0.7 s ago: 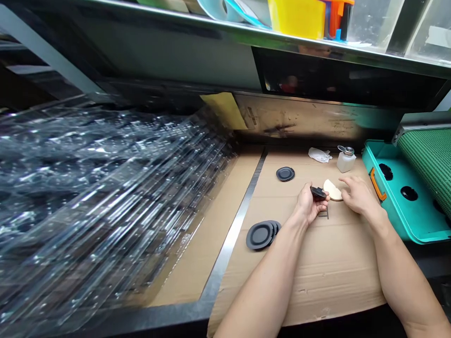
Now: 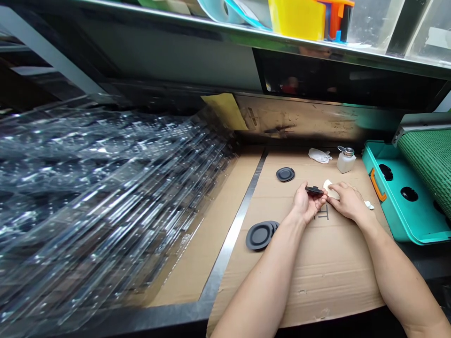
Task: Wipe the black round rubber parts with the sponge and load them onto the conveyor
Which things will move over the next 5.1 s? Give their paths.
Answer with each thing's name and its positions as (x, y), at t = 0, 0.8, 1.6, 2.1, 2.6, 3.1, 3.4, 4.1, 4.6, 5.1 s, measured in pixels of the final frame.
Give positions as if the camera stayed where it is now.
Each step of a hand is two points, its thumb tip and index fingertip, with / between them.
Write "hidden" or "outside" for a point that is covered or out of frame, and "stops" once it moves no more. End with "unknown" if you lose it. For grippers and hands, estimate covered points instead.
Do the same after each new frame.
black round rubber part: (314, 192) hidden (309, 187) (312, 188) (317, 185) (318, 188) (320, 188) (317, 186) (320, 191) (320, 184)
cream sponge: (330, 190) (316, 188) (338, 178) (335, 180) (338, 190) stops
small white cloth: (369, 205) (369, 205) (369, 205) (369, 205) (353, 204) (349, 141) (339, 147) (329, 146) (313, 180) (316, 180)
left hand: (307, 183)/(324, 186) (309, 180)/(319, 177) (300, 178)/(313, 179) (301, 171)/(317, 178) (308, 172)/(323, 177) (306, 176)/(321, 178) (308, 174)/(324, 178) (312, 178)/(322, 177) (316, 179)/(322, 181) (315, 180)/(326, 181)
right hand: (328, 198)/(328, 190) (315, 199)/(313, 190) (336, 184)/(336, 177) (333, 186)/(334, 178) (352, 202)/(351, 198) (355, 144)/(356, 148) (354, 150)/(352, 149) (349, 151)/(347, 151) (326, 182)/(322, 182) (318, 187)/(313, 187)

